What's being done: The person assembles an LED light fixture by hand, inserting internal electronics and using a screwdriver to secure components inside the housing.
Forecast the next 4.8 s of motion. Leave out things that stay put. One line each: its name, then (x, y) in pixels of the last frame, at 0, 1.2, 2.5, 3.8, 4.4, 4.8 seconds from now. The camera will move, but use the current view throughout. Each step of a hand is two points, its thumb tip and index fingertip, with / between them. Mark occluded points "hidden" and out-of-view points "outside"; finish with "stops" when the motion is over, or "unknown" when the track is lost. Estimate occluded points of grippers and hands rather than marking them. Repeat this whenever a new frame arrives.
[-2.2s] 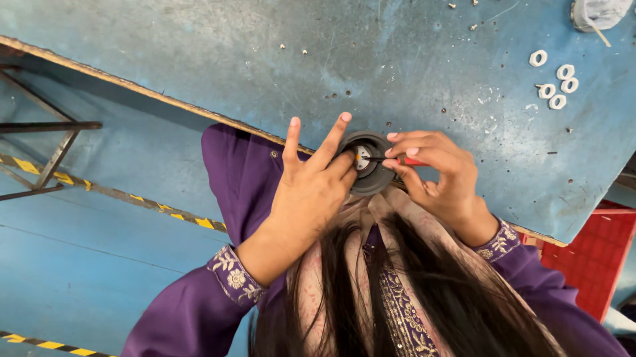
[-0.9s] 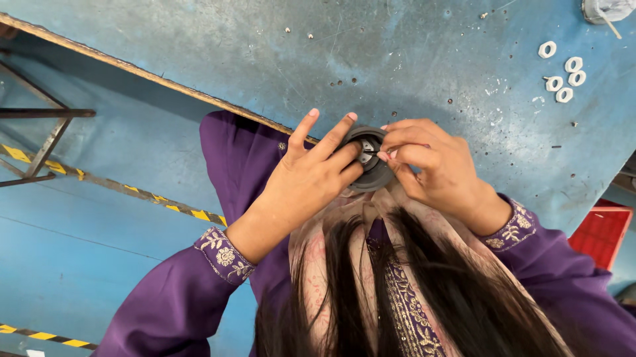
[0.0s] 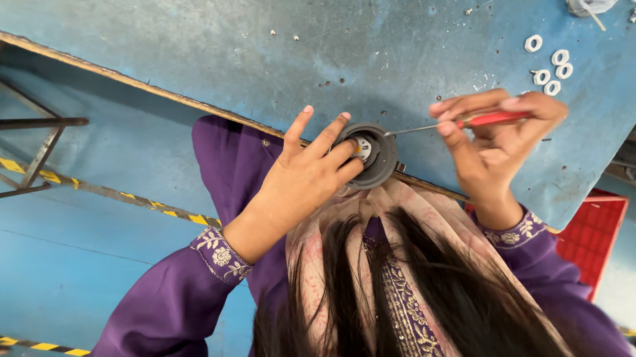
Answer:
red-handled screwdriver: (462, 123) (444, 95) (439, 71) stops
round dark gray light housing: (366, 156) (370, 154) (361, 158) (351, 141) stops
small white LED module with yellow chip: (361, 149) (365, 147) (357, 152) (346, 139) hidden hidden
left hand: (343, 167)/(352, 161) (344, 162)/(356, 151) (337, 170)/(338, 162) (327, 173)/(336, 152) (340, 136)/(338, 133) (340, 131)/(340, 126)
right hand: (437, 123)/(492, 111) (435, 102)/(492, 63) (358, 192)/(370, 123) (356, 176)/(360, 104) (352, 180)/(354, 108) (349, 180)/(353, 107)

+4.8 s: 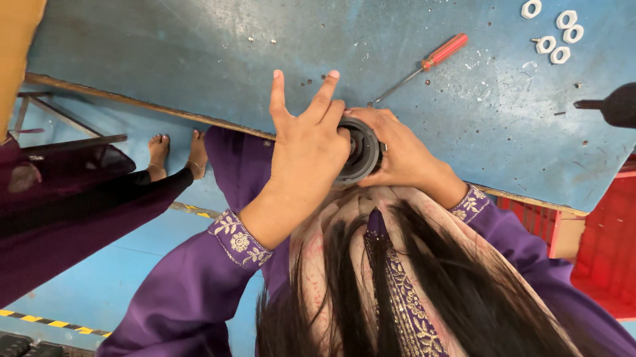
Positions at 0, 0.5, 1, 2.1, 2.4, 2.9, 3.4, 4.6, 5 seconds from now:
left hand: (336, 137)/(336, 132) (337, 137)/(339, 130) (355, 190)/(345, 148) (329, 188)/(334, 160) (332, 190)/(333, 164) (332, 171)/(335, 159) (332, 171)/(333, 159) (327, 156)/(328, 146) (333, 158)/(334, 140)
right hand: (352, 183)/(349, 113) (353, 185)/(349, 116) (353, 187)/(349, 121) (357, 186)/(353, 122) (354, 186)/(353, 122) (355, 185)/(354, 118) (355, 183)/(352, 120) (371, 173)/(359, 145) (366, 172)/(358, 142)

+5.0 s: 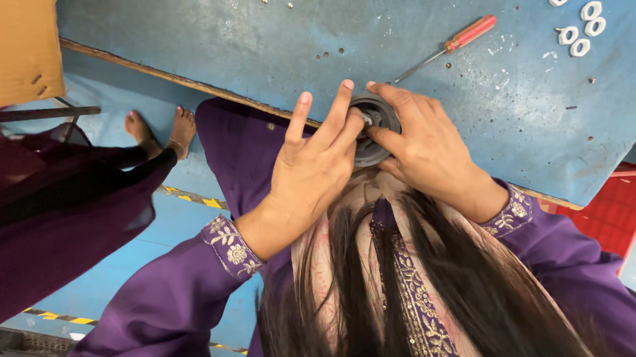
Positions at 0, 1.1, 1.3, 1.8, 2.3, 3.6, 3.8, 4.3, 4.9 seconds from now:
round dark gray light housing: (368, 130) (372, 134) (372, 136) (371, 131) (370, 133) (372, 133) (375, 135) (377, 139) (373, 130)
small white LED module with yellow chip: (364, 120) (365, 127) (365, 129) (363, 126) (365, 127) (367, 129) (369, 131) (370, 133) (368, 125)
left hand: (344, 144)/(346, 125) (343, 147)/(343, 135) (343, 149)/(345, 133) (343, 144)/(343, 128) (342, 147)/(343, 132) (347, 150)/(350, 144) (348, 148)/(353, 139) (344, 150)/(349, 141) (356, 160)/(354, 135)
right hand: (377, 160)/(371, 128) (393, 164)/(373, 138) (396, 165)/(372, 140) (392, 157)/(377, 128) (388, 162)/(374, 134) (396, 168)/(380, 132) (396, 140)/(388, 128) (402, 168)/(383, 123) (491, 124)/(513, 98)

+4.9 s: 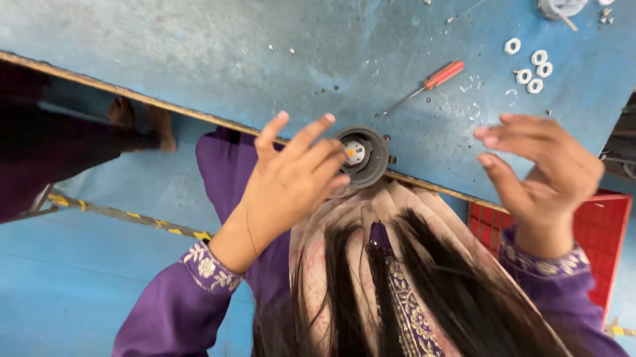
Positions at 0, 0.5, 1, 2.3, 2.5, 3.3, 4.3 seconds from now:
round dark gray light housing: (359, 158) (352, 159) (351, 160) (350, 165) (350, 165) (351, 166) (352, 170)
left hand: (344, 185)/(342, 162) (332, 154)/(334, 148) (332, 158)/(335, 156) (332, 156)/(333, 153) (334, 156)/(331, 154) (334, 154)/(334, 152) (353, 220)/(343, 168)
right hand: (461, 151)/(479, 129) (360, 182)/(366, 127) (358, 178)/(364, 129) (358, 182)/(362, 135) (357, 182)/(363, 135) (354, 185)/(364, 138) (361, 184)/(365, 141)

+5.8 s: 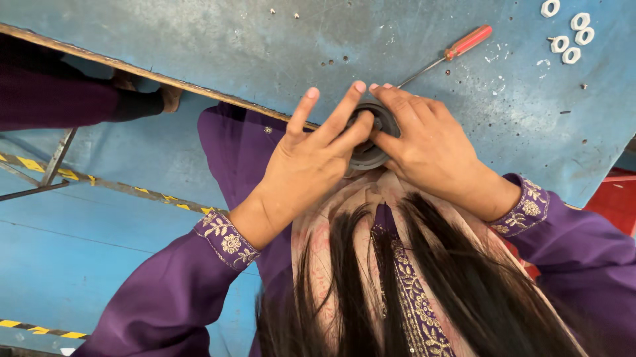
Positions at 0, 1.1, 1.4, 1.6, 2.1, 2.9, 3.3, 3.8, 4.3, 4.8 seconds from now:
round dark gray light housing: (368, 136) (369, 129) (363, 125) (357, 128) (351, 152) (362, 136) stops
small white LED module with yellow chip: hidden (359, 126) (357, 124) (353, 128) (349, 150) (360, 131) (362, 129) hidden hidden hidden
left hand: (340, 145)/(348, 129) (348, 145)/(350, 135) (344, 140)/(347, 131) (342, 140)/(347, 131) (332, 186)/(325, 131) (344, 128)/(346, 92) (346, 124)/(347, 91) (347, 117)/(351, 86) stops
right hand: (385, 152)/(373, 124) (391, 154)/(373, 126) (383, 151)/(370, 129) (378, 148)/(366, 129) (379, 172)/(371, 140) (384, 158)/(372, 141) (385, 156)/(372, 139) (386, 157)/(378, 143) stops

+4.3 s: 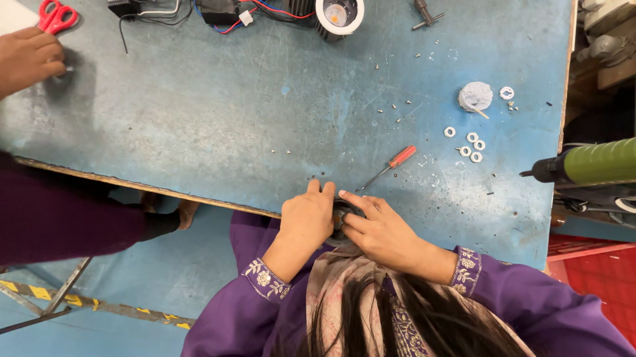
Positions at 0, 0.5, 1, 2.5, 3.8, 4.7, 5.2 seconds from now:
round dark gray light housing: (340, 221) (339, 223) (341, 231) (341, 243) stops
left hand: (324, 213)/(325, 195) (325, 215)/(325, 194) (338, 221)/(323, 190) (321, 257)/(332, 240) (322, 257)/(326, 245) (325, 253)/(330, 246) (324, 260)/(324, 252)
right hand: (358, 237)/(352, 228) (359, 238)/(349, 228) (360, 246)/(347, 232) (368, 255)/(347, 233) (363, 255)/(343, 234) (363, 260)/(338, 235) (364, 254)/(338, 234)

